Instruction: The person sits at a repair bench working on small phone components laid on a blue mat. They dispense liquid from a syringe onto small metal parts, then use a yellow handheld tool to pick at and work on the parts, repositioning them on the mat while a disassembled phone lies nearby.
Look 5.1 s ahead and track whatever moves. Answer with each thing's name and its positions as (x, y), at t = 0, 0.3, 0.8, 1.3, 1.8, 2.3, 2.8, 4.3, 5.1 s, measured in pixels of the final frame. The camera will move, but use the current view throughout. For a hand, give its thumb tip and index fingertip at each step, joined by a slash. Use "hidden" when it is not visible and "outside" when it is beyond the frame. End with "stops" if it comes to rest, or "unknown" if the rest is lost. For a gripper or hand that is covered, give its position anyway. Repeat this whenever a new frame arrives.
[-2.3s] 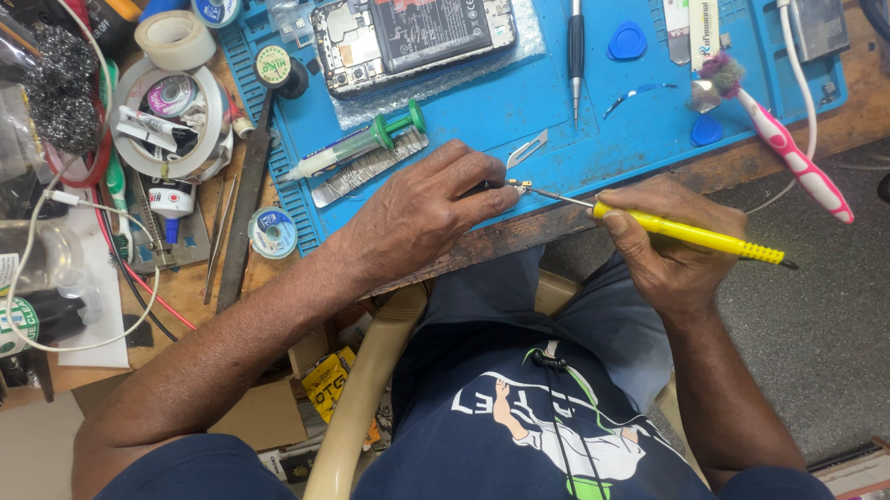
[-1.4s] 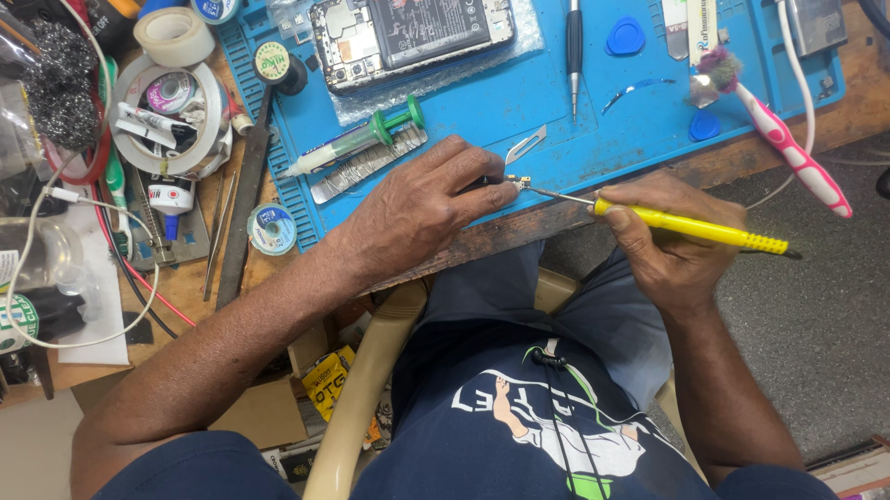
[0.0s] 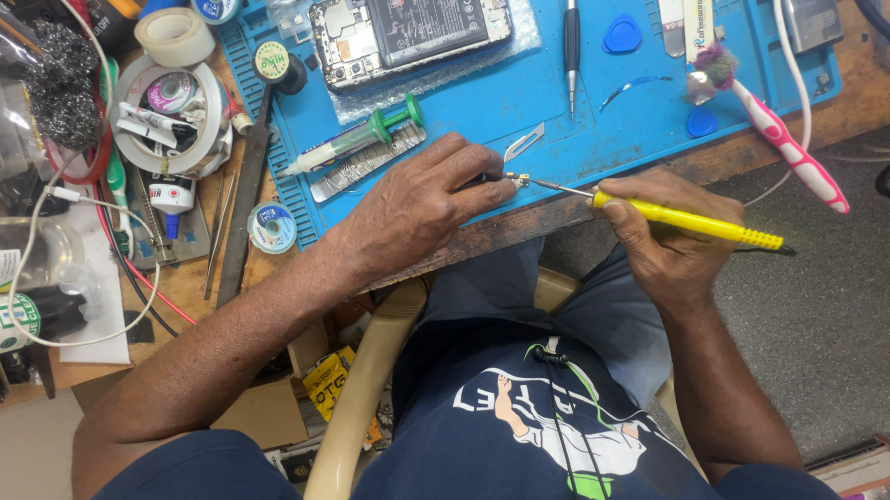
yellow soldering iron: (667, 217) (664, 217) (637, 263) (642, 263) (629, 266) (634, 263) (631, 263) (337, 172) (610, 66)
ribbed grey metal strip: (367, 164) (367, 164) (367, 164) (367, 164) (367, 164) (367, 164) (367, 164) (367, 164) (533, 104)
pink and white toothbrush: (777, 133) (777, 133) (777, 133) (777, 133) (777, 133) (777, 133) (777, 133) (777, 133) (839, 200)
left hand: (479, 202)/(508, 187) (477, 202)/(508, 187) (479, 204)/(510, 186) (476, 203)/(509, 185) (475, 204)/(508, 187) (480, 206)/(511, 188) (477, 206)/(510, 188) (507, 229)/(513, 187) (496, 242)/(509, 202)
right hand: (608, 198)/(613, 183) (602, 198)/(608, 189) (583, 225)/(587, 212) (592, 227)/(605, 209) (578, 236)/(588, 216) (583, 236)/(592, 215) (581, 235)/(589, 215) (335, 176)/(272, 189) (600, 64)/(572, 41)

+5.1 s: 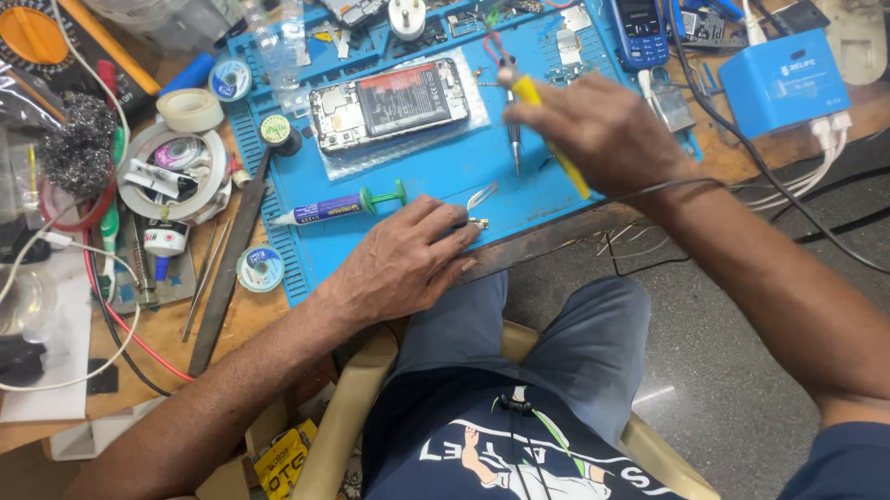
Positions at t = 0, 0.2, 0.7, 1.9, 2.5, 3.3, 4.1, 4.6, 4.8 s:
yellow soldering iron: (542, 128) (546, 166) (652, 234) (624, 249) (702, 248) (586, 285) stops
ribbed grey metal strip: (487, 161) (531, 144) (548, 153) stops
pink and white toothbrush: (697, 205) (708, 214) hidden (514, 290) stops
right hand: (535, 128)/(513, 110) (541, 168)/(513, 152) (625, 213)/(630, 183) (593, 229)/(604, 216) (674, 231)/(681, 216) (551, 269)/(556, 253) (542, 266)/(548, 252) stops

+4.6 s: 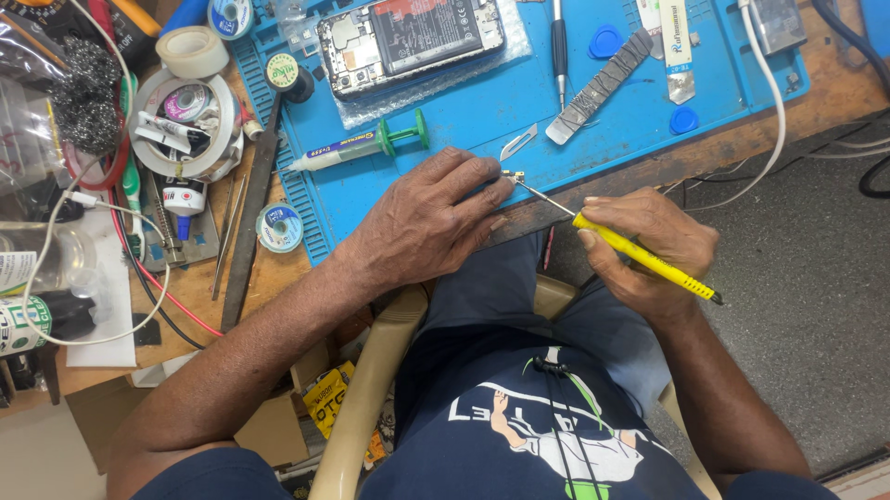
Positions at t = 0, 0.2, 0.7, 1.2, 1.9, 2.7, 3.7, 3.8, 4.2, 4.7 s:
yellow soldering iron: (629, 249) (629, 249) (626, 249) (622, 257) (621, 249) (618, 256) (658, 225) (652, 227) (621, 226) (623, 217)
left hand: (496, 226)/(507, 185) (497, 226)/(508, 185) (497, 225)/(508, 186) (498, 227)/(507, 185) (496, 226)/(505, 184) (495, 226)/(509, 184) (485, 189)/(490, 163) (489, 193)/(491, 165) (500, 199)/(493, 167) (496, 193)/(486, 163)
right hand: (584, 227)/(592, 209) (583, 225)/(590, 208) (584, 226)/(590, 210) (580, 232)/(585, 216) (578, 225)/(585, 206) (575, 233)/(581, 214) (617, 203)/(626, 177) (609, 204)/(615, 177) (569, 204)/(579, 172) (576, 196)/(587, 159)

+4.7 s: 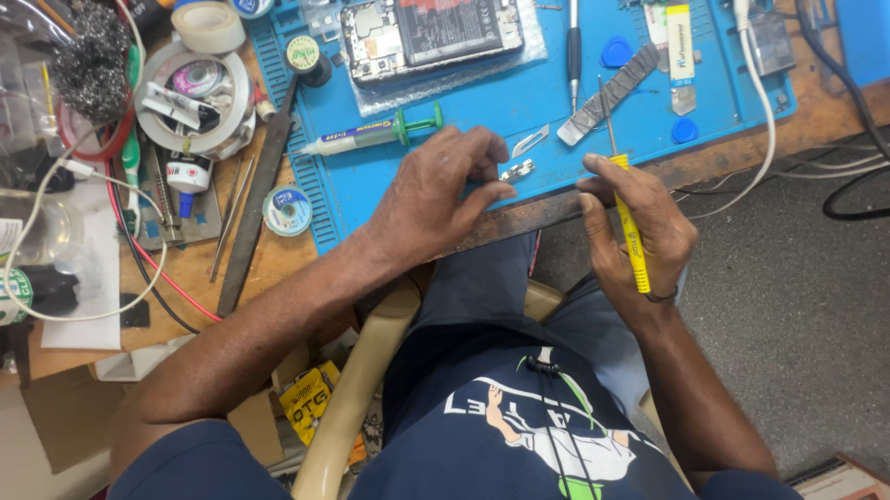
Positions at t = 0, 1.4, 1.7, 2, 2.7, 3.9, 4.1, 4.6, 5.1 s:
yellow soldering iron: (629, 219) (701, 207) (703, 205) (700, 204) (687, 215) (603, 244) (600, 245) stops
left hand: (506, 191)/(500, 162) (481, 186)/(488, 155) (473, 191)/(478, 171) (468, 189)/(484, 173) (476, 190)/(483, 162) (482, 191)/(486, 162) stops
right hand: (583, 198)/(598, 162) (673, 182)/(688, 162) (674, 180)/(689, 160) (667, 180)/(687, 162) (651, 189)/(668, 171) (569, 225)/(576, 207) (563, 226)/(570, 205) stops

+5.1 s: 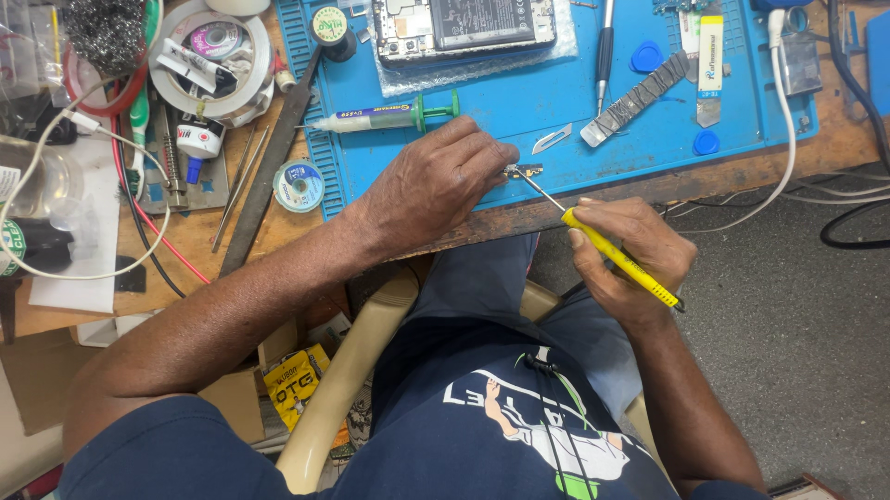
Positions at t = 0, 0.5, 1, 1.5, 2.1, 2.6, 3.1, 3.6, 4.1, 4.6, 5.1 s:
yellow soldering iron: (609, 249) (613, 245) (612, 242) (608, 242) (655, 237) (638, 242) (615, 256) (600, 263) stops
left hand: (502, 185)/(507, 160) (490, 178)/(504, 166) (489, 177)/(503, 168) (488, 176)/(504, 169) (496, 167)/(491, 163) (496, 181)/(489, 169) (495, 183)/(496, 168) stops
right hand: (573, 229)/(582, 209) (577, 226)/(585, 206) (577, 224)/(585, 200) (572, 224)/(581, 200) (621, 214)/(627, 195) (607, 223)/(615, 205) (585, 234)/(593, 214) (567, 242)/(574, 221) stops

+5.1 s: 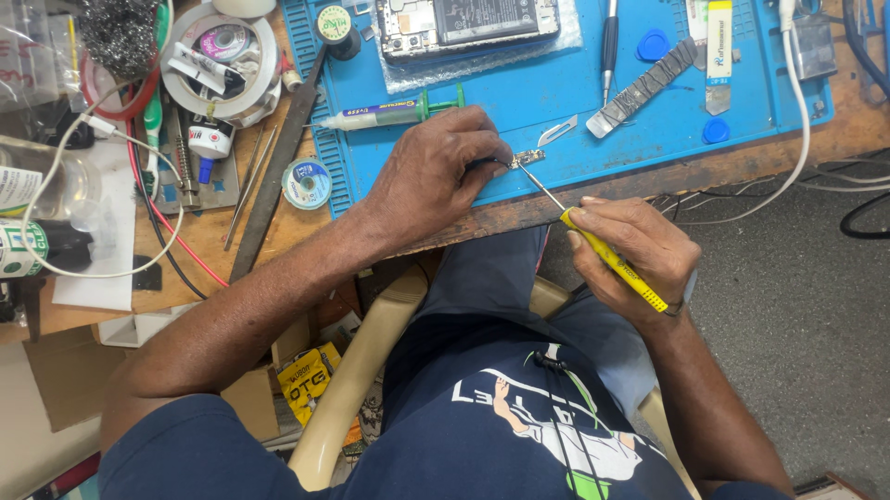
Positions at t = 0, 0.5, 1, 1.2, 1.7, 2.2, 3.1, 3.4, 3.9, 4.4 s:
yellow soldering iron: (605, 251) (607, 250) (608, 246) (607, 246) (712, 243) (844, 331) (868, 382) (872, 377) (722, 294) (700, 285)
left hand: (501, 170)/(500, 165) (500, 170)/(499, 164) (498, 169)/(501, 159) (496, 168)/(501, 160) (465, 112)/(486, 105) (601, 7)/(632, 28) (860, 1)/(856, 8) outside (507, 173)/(560, 152) (500, 172)/(527, 136)
right hand: (574, 233)/(577, 210) (574, 231)/(579, 209) (577, 227)/(578, 209) (577, 229)/(581, 209) (689, 223)/(696, 200) (838, 310)/(853, 281) (860, 353)/(888, 328) (869, 351)/(879, 322) (703, 293)/(702, 242) (671, 263)/(686, 237)

